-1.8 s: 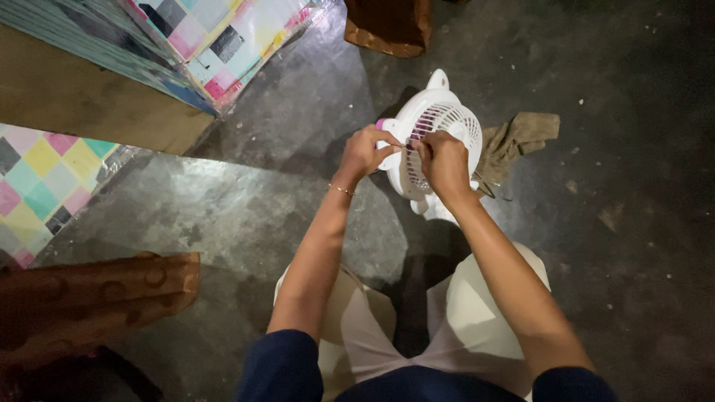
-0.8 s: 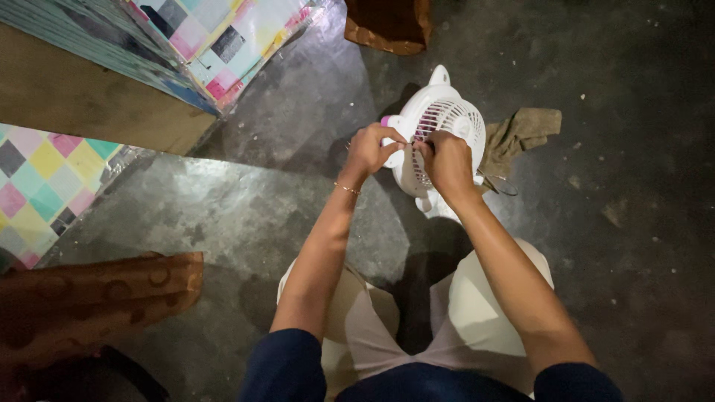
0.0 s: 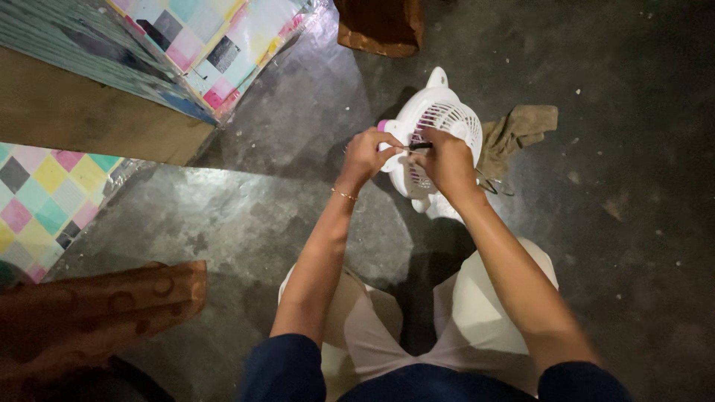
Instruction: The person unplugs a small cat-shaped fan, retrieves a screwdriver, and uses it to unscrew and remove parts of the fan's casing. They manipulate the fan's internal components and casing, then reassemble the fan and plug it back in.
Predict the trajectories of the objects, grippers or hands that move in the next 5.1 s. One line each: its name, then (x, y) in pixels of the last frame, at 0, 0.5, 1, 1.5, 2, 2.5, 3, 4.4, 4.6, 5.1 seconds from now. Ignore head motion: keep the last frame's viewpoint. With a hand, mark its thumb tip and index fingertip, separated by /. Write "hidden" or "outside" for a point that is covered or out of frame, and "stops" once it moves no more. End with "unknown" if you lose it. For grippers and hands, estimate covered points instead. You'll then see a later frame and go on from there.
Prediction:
right hand: (414, 160)/(424, 137) (421, 153)/(418, 143) (416, 156)/(420, 148) (425, 149)/(415, 143) (429, 154)/(432, 148) (419, 166)/(419, 142) (428, 156)/(428, 147) (430, 157)/(426, 149) (419, 157)/(424, 147) (427, 153)/(422, 139)

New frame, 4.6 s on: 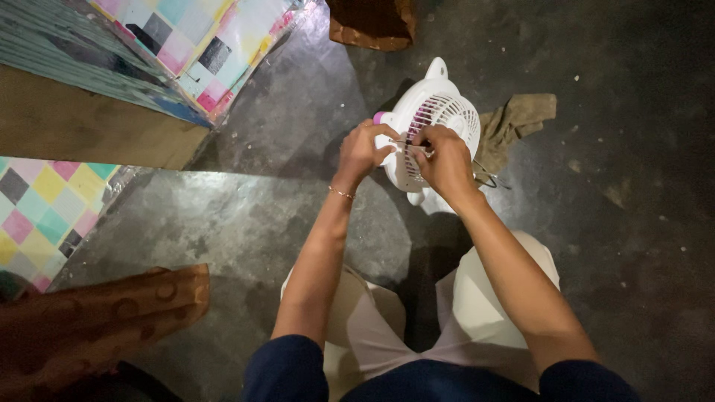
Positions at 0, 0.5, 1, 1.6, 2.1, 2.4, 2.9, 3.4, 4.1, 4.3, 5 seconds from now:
right hand: (415, 153)/(419, 142) (423, 149)/(417, 135) (419, 146)/(425, 138) (423, 146)/(426, 140) (421, 143)/(427, 148) (426, 152)/(430, 141) (425, 150)/(431, 143) (429, 139)/(435, 144) (431, 143)/(439, 146) (433, 142)/(432, 143) (435, 144)/(434, 141)

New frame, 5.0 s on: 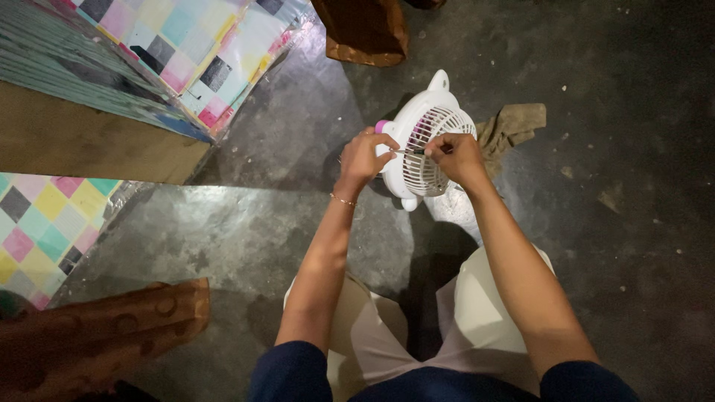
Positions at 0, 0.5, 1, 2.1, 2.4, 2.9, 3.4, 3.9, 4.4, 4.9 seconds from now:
small black-handled screwdriver: (417, 151) (416, 151) (415, 152) (413, 153) (413, 153) (413, 153) (415, 153) (418, 151) (421, 152) (436, 141)
left hand: (394, 158)/(395, 147) (394, 157)/(396, 147) (397, 156)/(397, 148) (395, 156)/(396, 148) (395, 157)/(395, 147) (394, 155)/(395, 147) (396, 157)/(397, 145) (398, 158)/(400, 146) (399, 158)/(403, 147) (401, 155)/(414, 127)
right hand: (430, 153)/(429, 150) (430, 150)/(428, 150) (426, 152)/(427, 148) (418, 152)/(434, 150) (423, 156)/(428, 153) (422, 150)/(428, 155) (426, 153)/(425, 151) (429, 150)/(430, 150) (432, 151)/(431, 146) (447, 141)/(443, 139)

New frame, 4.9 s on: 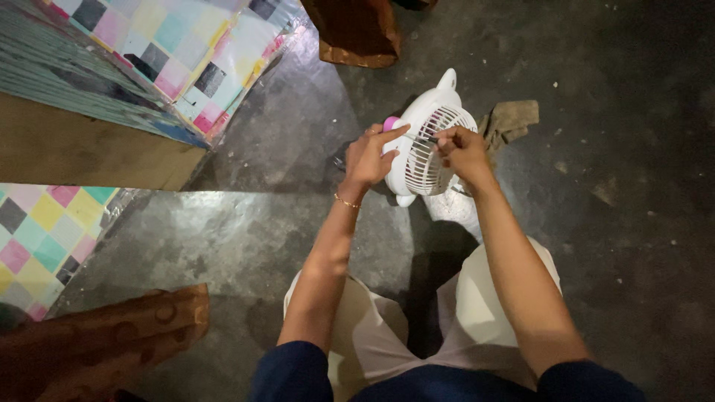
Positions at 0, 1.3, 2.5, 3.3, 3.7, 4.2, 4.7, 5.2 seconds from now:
white and pink cat-shaped fan: (431, 138) (386, 116) (415, 121) (424, 132) (420, 129) stops
small black-handled screwdriver: (429, 140) (425, 183) hidden (381, 230) stops
left hand: (395, 153)/(407, 125) (375, 140)/(375, 107) (436, 159)/(429, 132) (457, 169)/(449, 173) (450, 166)/(445, 169) (446, 168)/(442, 168) (442, 167)/(438, 167) (436, 164)/(434, 165)
right hand: (441, 139)/(436, 137) (425, 183)/(433, 191) (461, 148)/(447, 138) (478, 150)/(470, 143) (468, 156)/(464, 149) (464, 166)/(460, 158) (460, 164)/(456, 158) (453, 166)/(445, 158)

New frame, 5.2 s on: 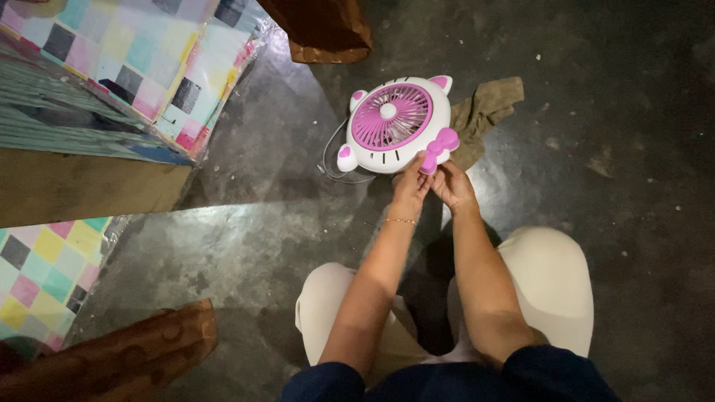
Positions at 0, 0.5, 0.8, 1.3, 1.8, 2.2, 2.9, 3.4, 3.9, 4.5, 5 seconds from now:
small black-handled screwdriver: (373, 226) (373, 226) (373, 226) (373, 226) (373, 226) (373, 226) (373, 226) (373, 226) (373, 226) (387, 222) (402, 159)
left hand: (423, 155)/(421, 156) (426, 164)/(425, 163) (430, 167)/(427, 167) (431, 162)/(430, 162) (431, 159)/(431, 158) (430, 157)/(430, 156) (408, 150)/(415, 153) (376, 156)/(378, 175) (394, 167)/(377, 141) (387, 162)/(368, 144) (368, 159)/(349, 143)
right hand: (440, 156)/(431, 148) (450, 153)/(438, 149) (450, 153)/(441, 151) (448, 148)/(441, 149) (453, 161)/(445, 155) (449, 158)/(442, 143) (455, 141)/(449, 126) (421, 136)/(414, 118) (409, 173)/(407, 170) (390, 227)/(392, 218) (415, 166)/(415, 158)

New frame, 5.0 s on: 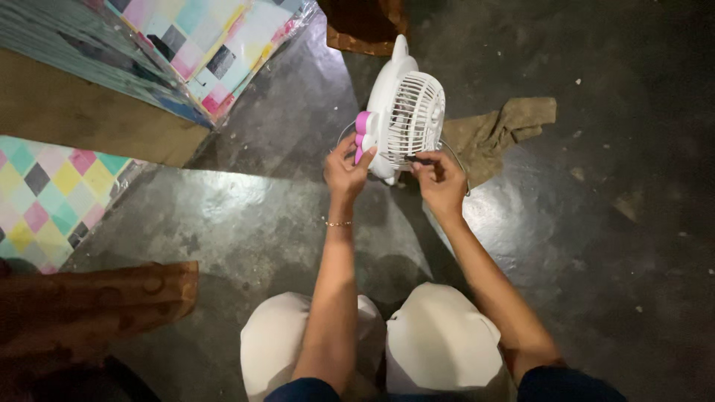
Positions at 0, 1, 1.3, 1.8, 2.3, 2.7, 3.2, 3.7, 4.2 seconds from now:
white and pink cat-shaped fan: (402, 113) (405, 115) (408, 115) (422, 114) (427, 113) stops
small black-handled screwdriver: (409, 159) (407, 152) (409, 153) (417, 157) (422, 153) (429, 152) stops
left hand: (373, 149)/(358, 131) (374, 151)/(360, 131) (377, 151)/(362, 131) (396, 147)/(381, 124) (398, 146)/(387, 120) (403, 149)/(393, 121) (404, 152)/(395, 123) stops
right hand: (418, 165)/(420, 157) (412, 159)/(413, 151) (413, 158)/(413, 150) (417, 158)/(412, 151) (418, 161)/(420, 148) (428, 156)/(424, 143) (431, 162)/(428, 147) (431, 168)/(429, 152) (435, 158)/(426, 148)

